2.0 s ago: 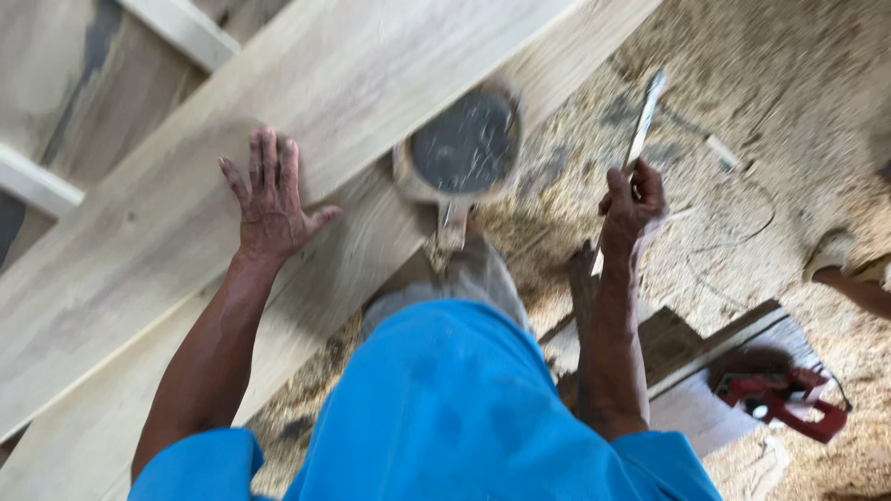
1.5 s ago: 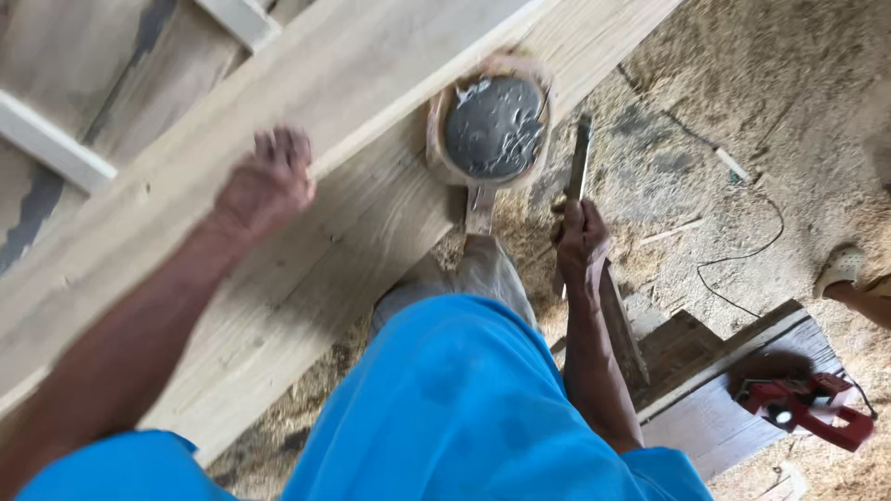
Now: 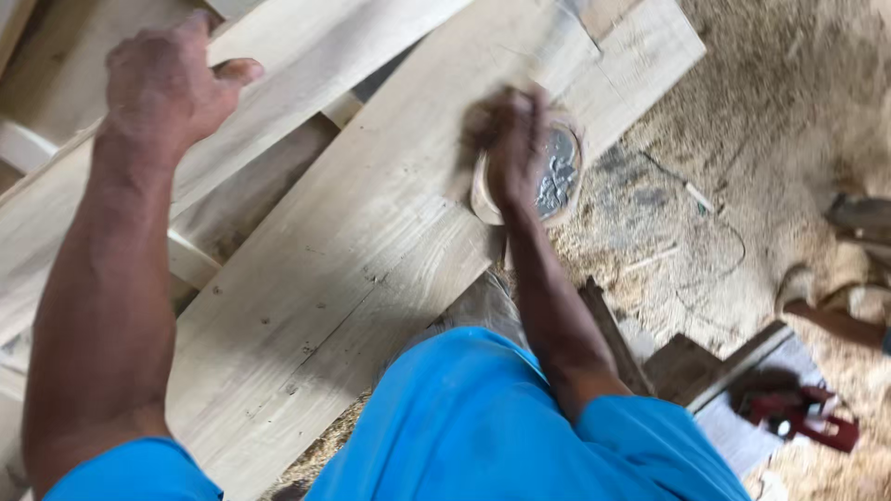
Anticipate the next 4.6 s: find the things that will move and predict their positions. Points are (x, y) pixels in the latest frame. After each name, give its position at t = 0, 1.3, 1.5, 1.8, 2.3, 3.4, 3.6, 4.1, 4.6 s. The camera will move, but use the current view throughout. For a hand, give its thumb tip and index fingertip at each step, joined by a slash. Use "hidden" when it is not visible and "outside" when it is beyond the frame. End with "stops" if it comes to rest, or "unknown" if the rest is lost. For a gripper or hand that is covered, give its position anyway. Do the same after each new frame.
flat wooden glue stick: hidden hidden (553, 78) outside (686, 172) (656, 155) (643, 163) (651, 169) (647, 179)
plastic container of gray glue with handle: (533, 170) (584, 93) stops
long pale wooden plank with knots: (195, 125) (220, 233) (230, 226) (198, 282) (255, 204) (250, 192) (253, 203) (203, 186) (141, 141)
left hand: (262, 74)/(208, 40) (169, 287)/(151, 288) (186, 305)/(173, 313) (204, 347)/(171, 344) (243, 293)/(235, 261) (248, 287)/(241, 247) (251, 286)/(244, 250) (203, 272)/(194, 226) (186, 234)/(148, 184)

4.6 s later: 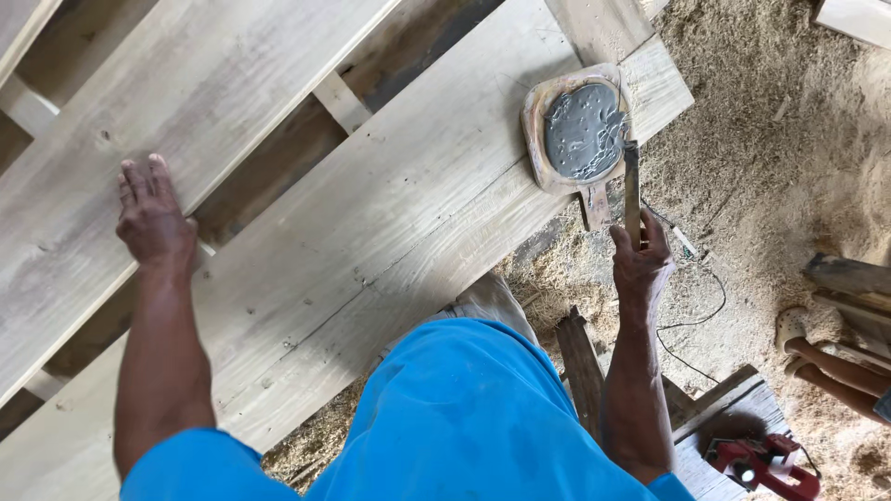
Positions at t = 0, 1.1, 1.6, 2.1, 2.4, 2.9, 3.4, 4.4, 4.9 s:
flat wooden glue stick: (632, 223) (543, 207) (553, 205) stops
long pale wooden plank with knots: (160, 118) outside stops
left hand: (185, 211)/(158, 159) (275, 255)/(246, 241) (270, 254)/(246, 239) (396, 190)/(376, 178) (644, 116)/(634, 101) (760, 2)/outside outside outside outside
right hand: (615, 228)/(639, 213) (506, 177)/(524, 154) outside/(302, 468) (832, 276)/(821, 274) (875, 225)/(871, 215) outside outside outside outside

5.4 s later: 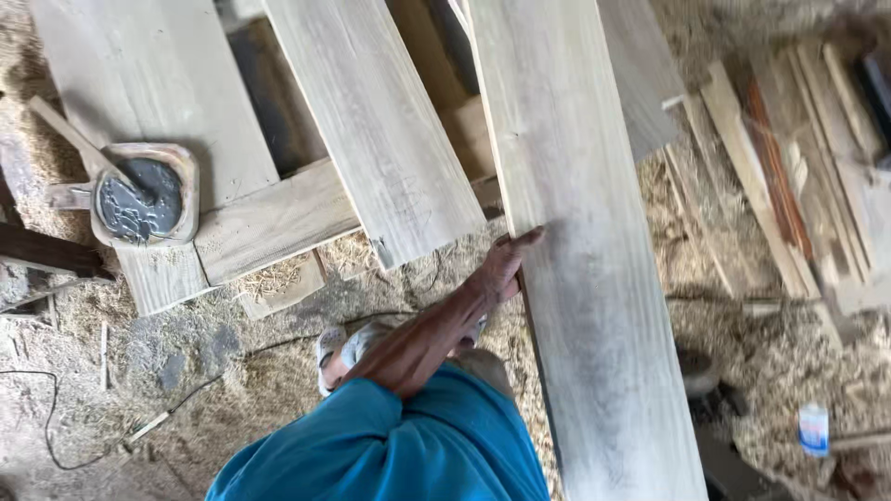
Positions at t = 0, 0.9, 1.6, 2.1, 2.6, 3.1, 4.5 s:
flat wooden glue stick: (89, 147) (89, 147) (89, 147) (89, 147) (89, 147) (89, 147) (142, 254)
long pale wooden plank with dark streak: (564, 167) (357, 141) (272, 114) hidden hidden hidden hidden
left hand: (539, 233)/(539, 236) (298, 103)/(307, 92) outside outside/(7, 305) (32, 321)/(46, 316) (12, 230)/(25, 219) (94, 199)/(129, 191)
right hand: (696, 383)/(684, 383) (548, 398)/(536, 400) (345, 205)/(339, 219) (301, 424)/(287, 438) (238, 459)/(236, 461) (225, 355)/(232, 356) (114, 289)/(149, 298)

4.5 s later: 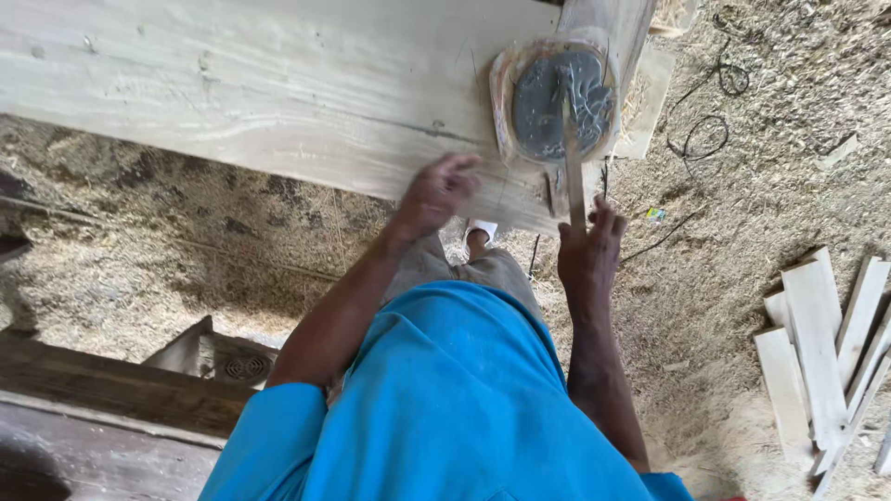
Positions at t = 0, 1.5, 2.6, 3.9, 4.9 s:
flat wooden glue stick: (574, 164) (547, 180) (566, 137) (663, 75) outside
left hand: (478, 185)/(475, 162) outside outside outside outside
right hand: (565, 225)/(597, 200) (524, 220)/(522, 205) (557, 186)/(561, 164) (706, 124)/(701, 135) outside

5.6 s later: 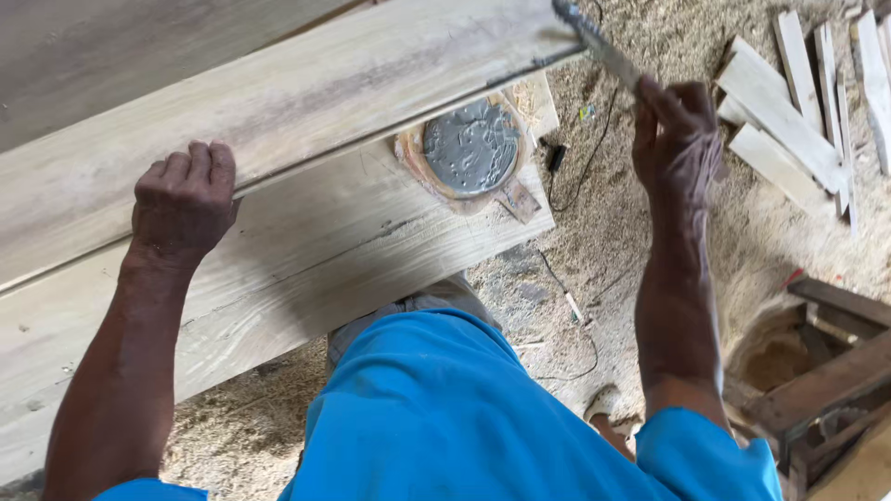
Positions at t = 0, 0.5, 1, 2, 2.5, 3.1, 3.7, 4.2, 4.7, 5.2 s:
flat wooden glue stick: (633, 81) (617, 156) (543, 181) (487, 182) (442, 234) (490, 160) (572, 153) (664, 109) (471, 188) (639, 165)
long pale wooden plank with dark streak: (195, 132) (190, 145) (191, 160) (171, 160) (161, 165) (163, 161) (175, 161) (175, 153) (176, 159) (146, 141)
right hand: (643, 98)/(642, 90) (628, 176)/(625, 172) (551, 206)/(553, 207) (497, 210)/(503, 198) (458, 252)/(448, 261) (502, 184)/(504, 202) (578, 161)/(591, 172) (679, 135)/(694, 149) (497, 201)/(505, 217) (636, 183)/(631, 203)

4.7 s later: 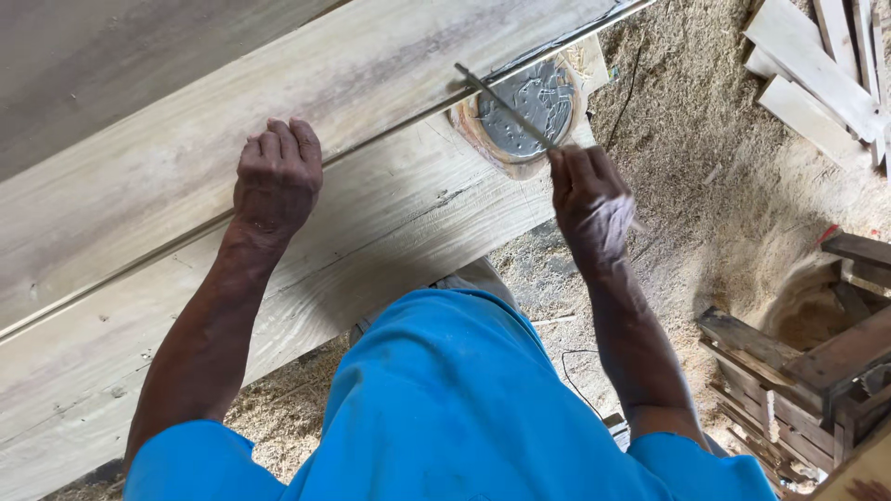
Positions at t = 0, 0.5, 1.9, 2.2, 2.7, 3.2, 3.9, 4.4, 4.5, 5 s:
flat wooden glue stick: (540, 136) (707, 103) (431, 268) (418, 271) (409, 293) (433, 264) (468, 201) (505, 176) (513, 178) (415, 225)
long pale wooden plank with dark streak: (251, 125) (225, 106) outside outside (5, 243) (4, 245) stops
left hand: (293, 144)/(291, 116) (298, 133)/(275, 105) (38, 281)/(14, 260) (35, 283)/(15, 261) (35, 283)/(21, 262) (27, 289)/(12, 265) (31, 286)/(17, 263) (32, 287)/(15, 265) stops
right hand: (570, 147)/(576, 164) (703, 123)/(697, 145) (437, 285)/(439, 270) (416, 301)/(427, 285) (412, 300)/(411, 279) (439, 277)/(431, 258) (470, 211)/(470, 203) (514, 200)/(514, 194) (521, 200)/(521, 200) (414, 253)/(422, 242)

